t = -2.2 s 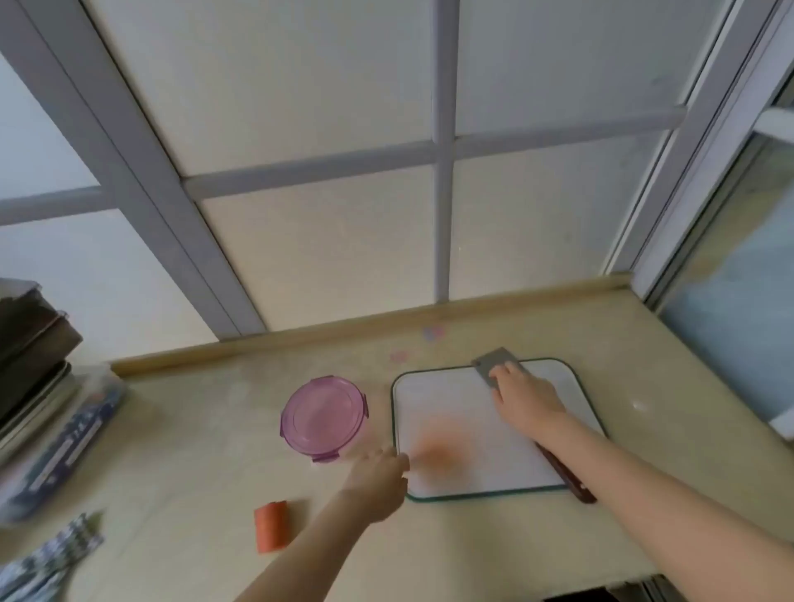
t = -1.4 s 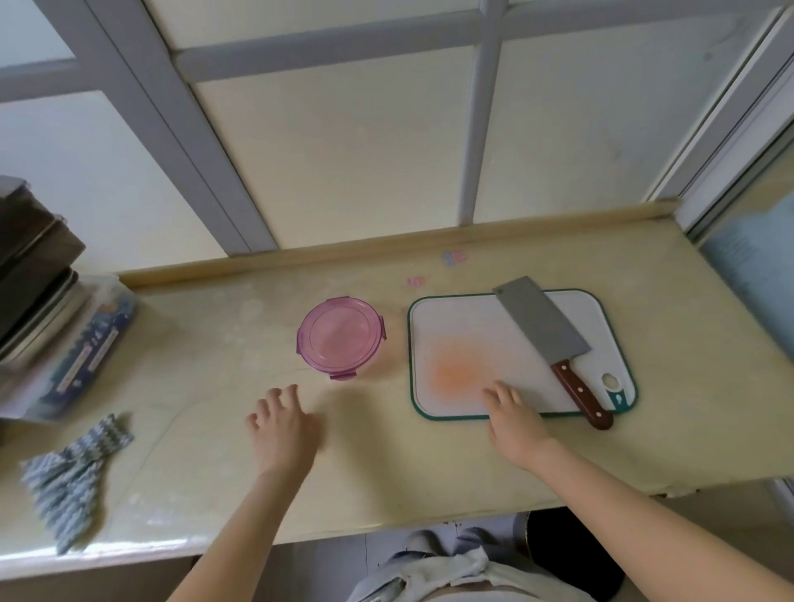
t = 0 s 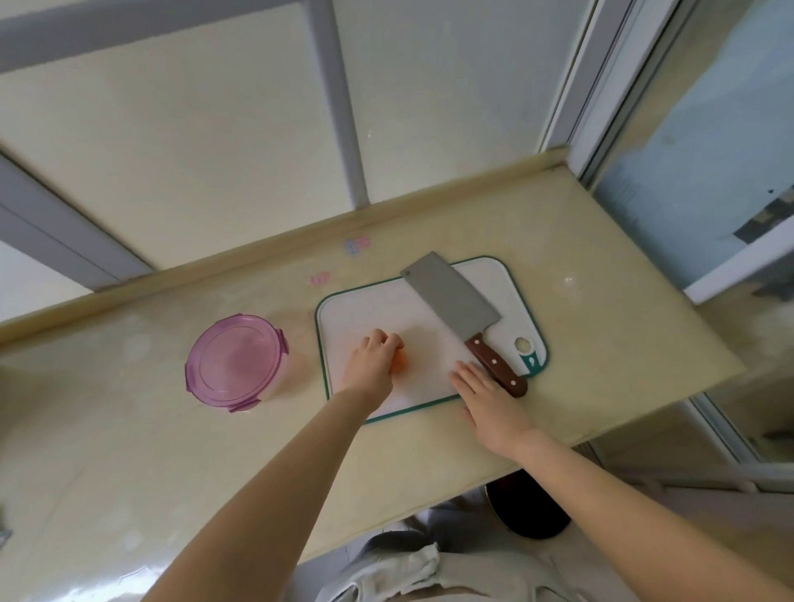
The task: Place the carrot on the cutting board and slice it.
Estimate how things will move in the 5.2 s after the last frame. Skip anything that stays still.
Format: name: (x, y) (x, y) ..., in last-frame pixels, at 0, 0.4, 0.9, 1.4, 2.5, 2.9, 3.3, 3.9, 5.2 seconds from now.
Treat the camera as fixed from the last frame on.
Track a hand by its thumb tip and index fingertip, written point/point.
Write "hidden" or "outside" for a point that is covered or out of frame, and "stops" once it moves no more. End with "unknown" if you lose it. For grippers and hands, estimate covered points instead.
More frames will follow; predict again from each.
orange carrot piece: (397, 360) (391, 354) stops
cleaver with wooden handle: (463, 315) (463, 315) (463, 317) (462, 313) (411, 344) (405, 347) (399, 343) (395, 341) (394, 317)
left hand: (377, 364)/(398, 336) (377, 367)/(382, 326) (355, 396)/(347, 364) (353, 396)/(347, 362) (390, 361)/(380, 343) (390, 361)/(379, 346) stops
right hand: (466, 395)/(451, 359) (464, 392)/(449, 355) (485, 363)/(493, 342) (480, 350)/(493, 337) (439, 358)/(453, 403) (432, 362)/(450, 405) (422, 365)/(440, 407) (420, 364)/(439, 408) (413, 332)/(441, 362)

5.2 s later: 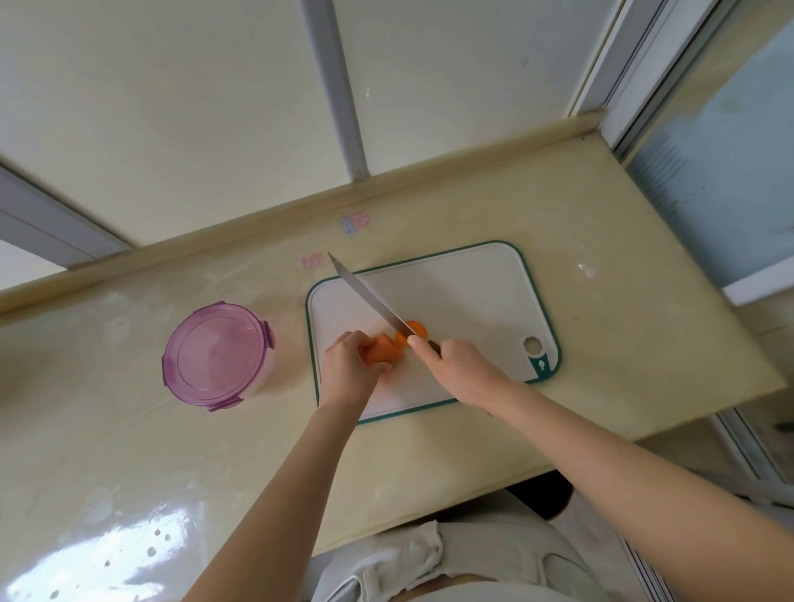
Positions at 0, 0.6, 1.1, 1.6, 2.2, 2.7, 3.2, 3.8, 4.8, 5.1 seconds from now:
cleaver with wooden handle: (390, 315) (392, 340) (382, 337) (402, 358) (384, 338) (384, 338) (390, 346) (409, 336) (385, 341) (366, 329)
right hand: (410, 334)/(440, 370) (417, 362)/(445, 407) (402, 360)/(428, 405) (424, 386)/(451, 433) (400, 362)/(424, 401) (405, 365)/(429, 408) (409, 372)/(434, 412) (433, 352)/(454, 399) (407, 370)/(428, 418) (386, 349)/(409, 394)

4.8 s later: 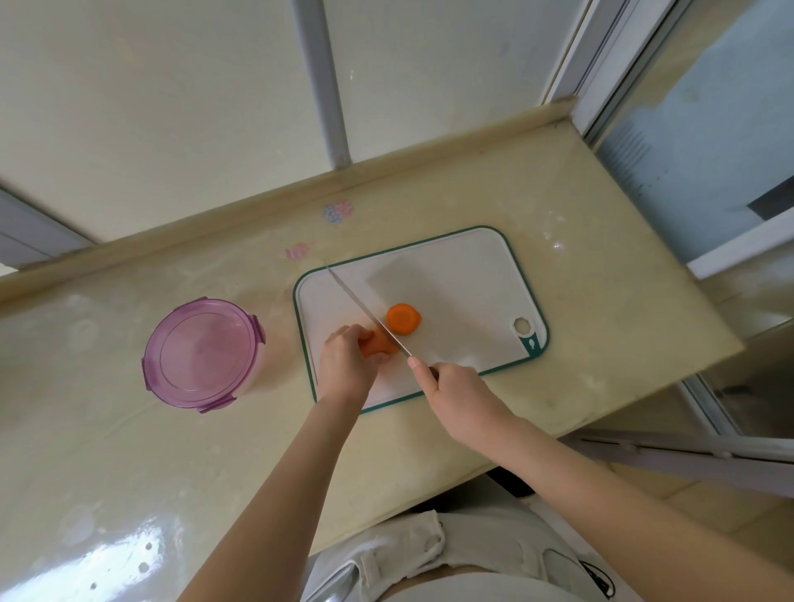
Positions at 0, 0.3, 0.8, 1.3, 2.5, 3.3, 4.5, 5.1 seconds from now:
cleaver with wooden handle: (385, 328) (364, 317) (404, 345) (378, 324) (385, 333) (389, 334) (404, 307) (404, 343)
right hand: (409, 355)/(433, 401) (386, 335)/(412, 379) (431, 377)/(460, 418) (400, 343)/(431, 379) (412, 359)/(439, 402) (419, 362)/(448, 406) (424, 310)/(445, 353) (431, 355)/(461, 400)

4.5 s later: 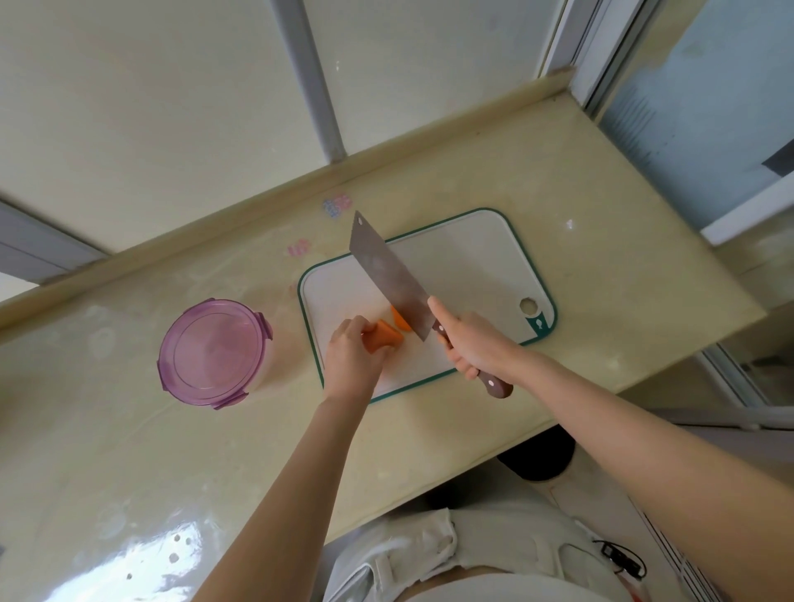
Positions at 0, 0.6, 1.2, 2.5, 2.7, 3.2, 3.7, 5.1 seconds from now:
orange carrot piece: (381, 335) (381, 339) (383, 338) (381, 336) (382, 338) (379, 337) (380, 337) (402, 333)
cleaver with wooden handle: (404, 294) (405, 329) (393, 325) (397, 330) (387, 326) (370, 314) (396, 333) (429, 292)
left hand: (387, 345)/(375, 336) (386, 347)/(377, 335) (386, 346)/(374, 332) (387, 348)/(374, 334) (386, 348)/(375, 334) (387, 345)/(372, 330) (387, 347)/(371, 328) (412, 345)/(399, 323)
right hand: (425, 296)/(448, 337) (433, 340)/(466, 383) (418, 345)/(452, 386) (426, 347)/(461, 388) (416, 348)/(448, 391) (398, 336)/(431, 377) (421, 359)/(450, 398) (455, 305)/(480, 345)

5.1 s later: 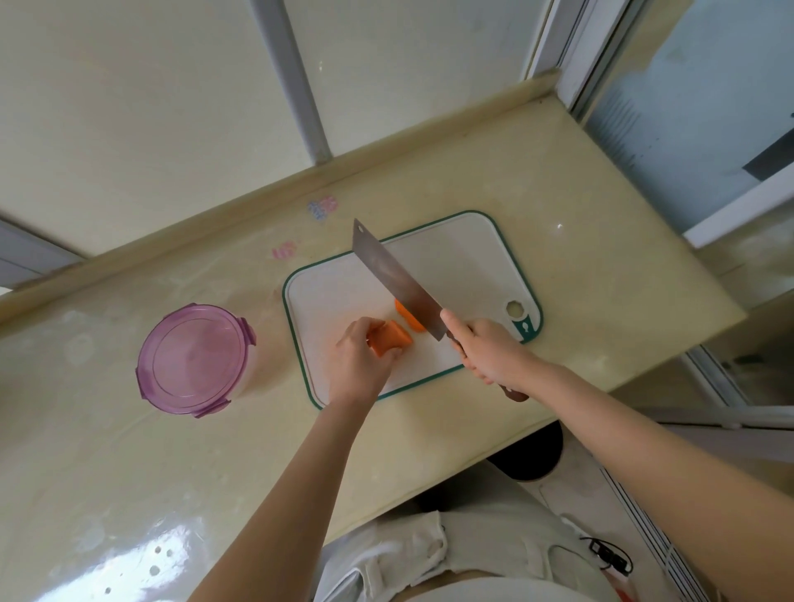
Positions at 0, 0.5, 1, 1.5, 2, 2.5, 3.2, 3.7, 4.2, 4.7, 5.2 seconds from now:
cleaver with wooden handle: (414, 297) (407, 323) (400, 328) (379, 317) (415, 347) (386, 324) (410, 281) (405, 324) (393, 327) (368, 304) (412, 340)
right hand: (440, 310)/(465, 350) (435, 342)/(466, 386) (426, 352)/(455, 396) (401, 337)/(429, 382) (444, 375)/(477, 417) (409, 345)/(435, 382) (436, 288)/(458, 330) (434, 335)/(466, 381) (420, 352)/(451, 393) (389, 321)/(417, 363) (443, 365)/(480, 404)

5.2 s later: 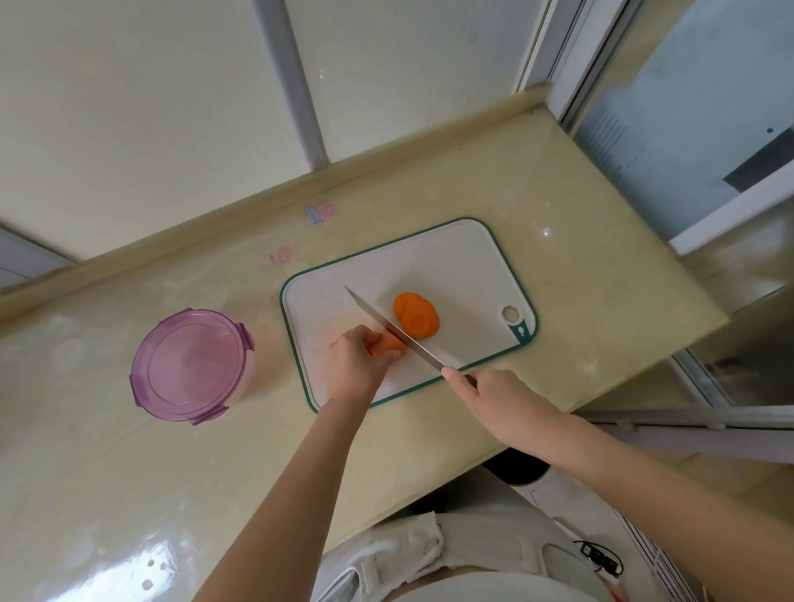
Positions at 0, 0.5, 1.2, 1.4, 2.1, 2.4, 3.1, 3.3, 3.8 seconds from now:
cleaver with wooden handle: (413, 344) (373, 321) (397, 314) (403, 330) (385, 332) (375, 319) (415, 355) (399, 344) (381, 325)
right hand: (443, 369)/(481, 407) (398, 340)/(421, 374) (425, 324)/(452, 370) (432, 340)/(460, 383) (412, 353)/(444, 394) (396, 334)/(425, 379) (447, 383)/(475, 424) (423, 364)/(448, 404) (405, 340)/(433, 376)

